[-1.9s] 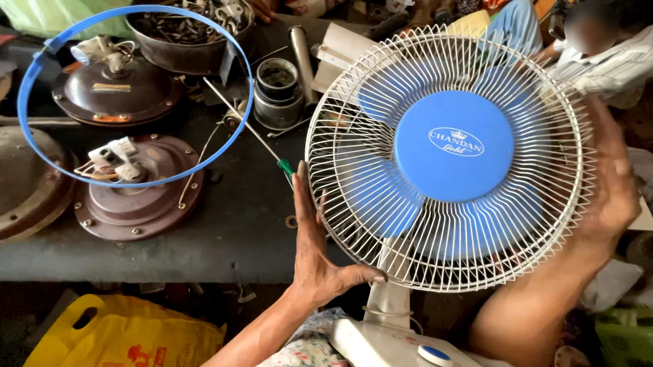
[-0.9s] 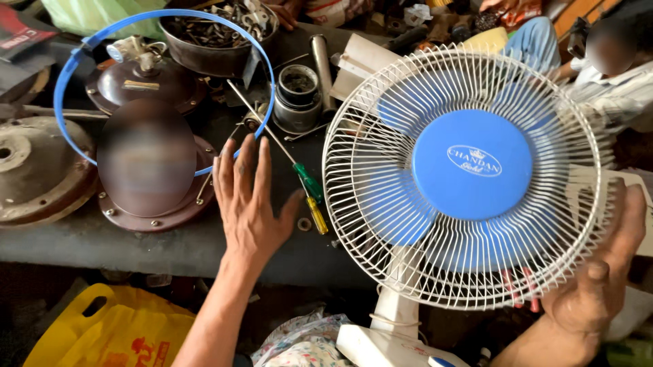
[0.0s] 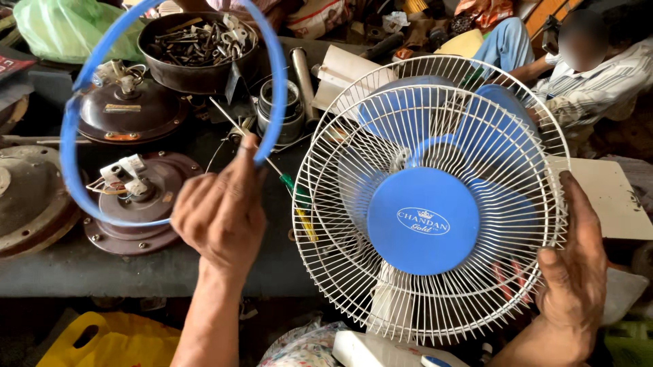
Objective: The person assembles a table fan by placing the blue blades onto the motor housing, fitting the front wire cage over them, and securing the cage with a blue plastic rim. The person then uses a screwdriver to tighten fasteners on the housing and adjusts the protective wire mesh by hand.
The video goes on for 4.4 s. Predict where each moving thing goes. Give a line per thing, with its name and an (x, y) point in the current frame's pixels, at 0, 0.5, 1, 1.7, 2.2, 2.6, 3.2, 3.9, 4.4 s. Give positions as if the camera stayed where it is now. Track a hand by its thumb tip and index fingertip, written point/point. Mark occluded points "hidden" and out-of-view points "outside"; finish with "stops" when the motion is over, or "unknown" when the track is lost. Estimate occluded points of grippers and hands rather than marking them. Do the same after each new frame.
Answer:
blue plastic rim ring: (171, 105) (410, 138) (421, 152) (467, 148) (506, 142) (489, 145) (475, 150) (453, 161) (445, 167)
white wire front cage with blue centre cap: (424, 217) (423, 228) (419, 231) (414, 232) (337, 206) (261, 171) (229, 75) (266, 110) (266, 110)
left hand: (257, 160)/(243, 136) (407, 262)/(426, 240) (412, 293)/(439, 272) (312, 230)/(288, 185) (212, 191)/(229, 175) (135, 196)/(155, 190) (103, 131)/(122, 109) (207, 161)/(139, 154) (331, 185)/(308, 136)
right hand: (540, 247)/(571, 182) (533, 260)/(574, 185) (495, 254)/(528, 206) (531, 272)/(572, 249) (575, 289)/(612, 269) (546, 283)/(590, 272) (531, 281)/(569, 273) (514, 288)/(543, 264) (510, 296)/(533, 275)

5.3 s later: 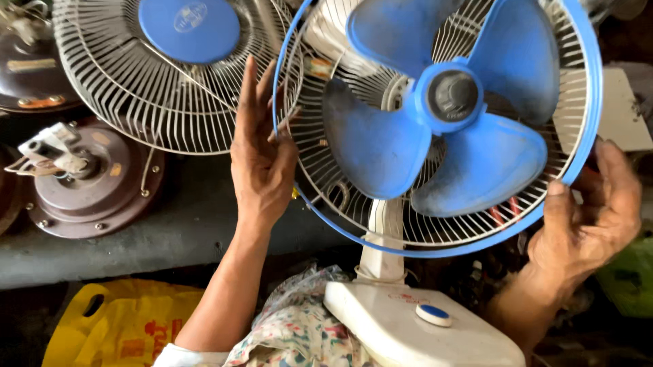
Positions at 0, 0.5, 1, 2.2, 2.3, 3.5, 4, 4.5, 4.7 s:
blue plastic rim ring: (437, 102) (417, 112) (414, 118) (438, 106) (439, 109) (443, 111) (443, 110) (447, 106) (448, 104)
table fan with blue blades and white base: (449, 99) (449, 99) (449, 99) (458, 109) (464, 107) (478, 105) (477, 104) (479, 97) (481, 97)
left hand: (284, 142)/(251, 69) (284, 124)/(232, 99) (287, 124)/(235, 100) (290, 112)/(240, 46) (290, 107)/(240, 35) (308, 59)/outside (324, 0)/outside outside outside
right hand: (553, 178)/(601, 147) (543, 168)/(574, 145) (552, 169)/(570, 145) (573, 139)/(601, 111) (578, 131)/(603, 101) (589, 51)/(600, 16) (591, 48)/(604, 14) (600, 39)/(612, 2) (603, 37)/outside

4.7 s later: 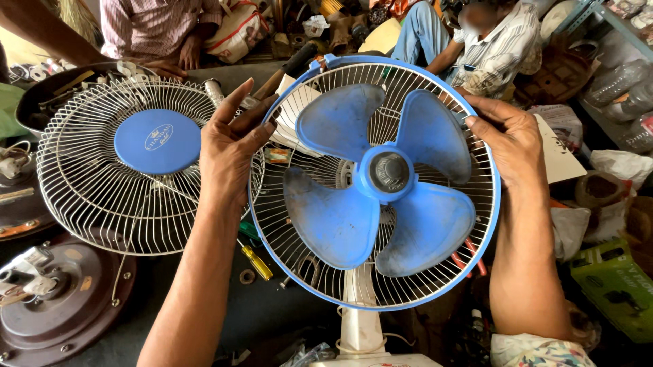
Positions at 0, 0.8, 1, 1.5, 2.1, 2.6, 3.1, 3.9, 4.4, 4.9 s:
blue plastic rim ring: (374, 182) (370, 186) (368, 187) (372, 187) (384, 178) (385, 175) (389, 175) (389, 180) (390, 181) (390, 187)
table fan with blue blades and white base: (388, 174) (381, 179) (379, 180) (386, 179) (399, 168) (401, 171) (404, 172) (399, 176) stops
left hand: (273, 127)/(251, 83) (276, 126)/(261, 74) (276, 127)/(260, 75) (277, 127)/(261, 72) (262, 120)/(267, 77) (271, 148)/(271, 87) (278, 152)/(275, 92) (275, 130)/(265, 92) (286, 137)/(274, 82) (291, 135)/(281, 71)
right hand: (467, 121)/(464, 98) (460, 120)/(456, 99) (455, 120)/(450, 96) (446, 109)/(442, 88) (451, 100)/(447, 78) (451, 103)/(446, 84) stops

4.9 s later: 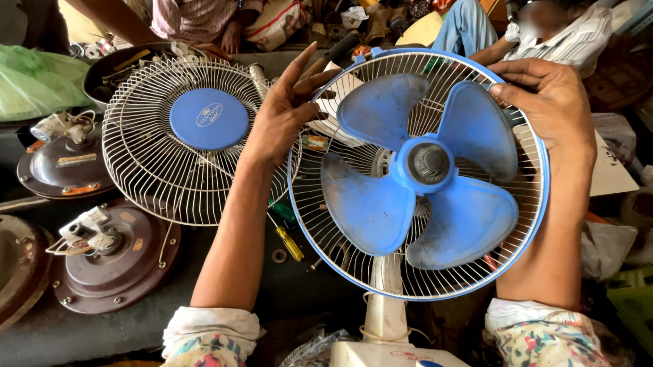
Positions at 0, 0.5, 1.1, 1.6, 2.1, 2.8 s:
right hand: (494, 89)/(490, 69) (494, 88)/(490, 69) (496, 86)/(492, 66) (495, 85)/(493, 67) (468, 69)/(453, 48) (458, 67)/(448, 52)

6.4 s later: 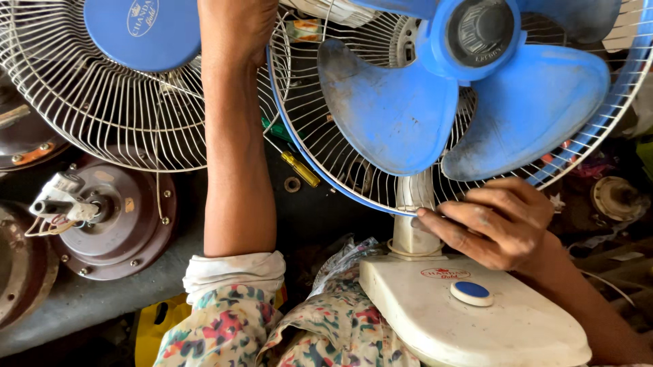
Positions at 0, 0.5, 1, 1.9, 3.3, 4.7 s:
blue plastic rim ring: (454, 61) (449, 54) (442, 36) outside outside outside
table fan with blue blades and white base: (476, 39) (481, 37) (487, 19) outside outside outside
right hand: (428, 220)/(424, 216) (428, 214)/(413, 206) (611, 184)/outside outside outside (530, 230)/(543, 211)

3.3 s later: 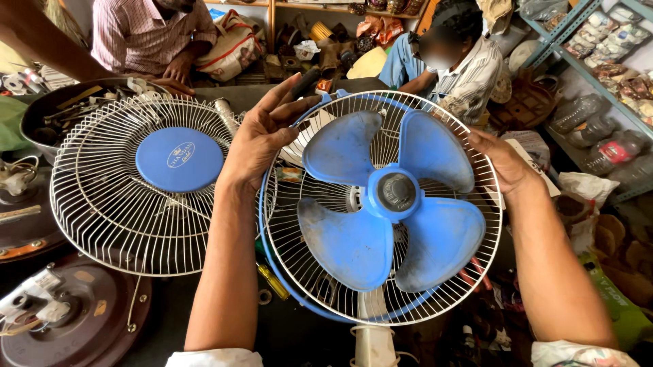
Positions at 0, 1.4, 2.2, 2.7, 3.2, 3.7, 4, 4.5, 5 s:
blue plastic rim ring: (372, 206) (365, 195) (338, 194) (374, 182) (336, 170) (350, 155) (351, 148) (358, 124) (354, 149)
table fan with blue blades and white base: (394, 194) (368, 193) (355, 189) (370, 190) (345, 175) (368, 167) (372, 161) (374, 137) (366, 157)
yellow-handled screwdriver: (270, 280) (270, 280) (270, 280) (270, 280) (270, 280) (270, 280) (305, 232) (359, 154) (411, 79)
left hand: (300, 138)/(296, 76) (286, 153)/(288, 106) (264, 156)/(268, 142) (320, 105)/(330, 59) (259, 108)/(266, 67) (277, 103)/(293, 58) (278, 108)/(291, 60) (282, 85)/(293, 40) (286, 96)/(294, 63)
right hand: (478, 133)/(448, 129) outside outside/(421, 350) outside/(354, 364) outside/(405, 336) (259, 330)/(246, 314) (233, 349)/(219, 346) (265, 324)/(253, 296) (449, 22)/(433, 29)

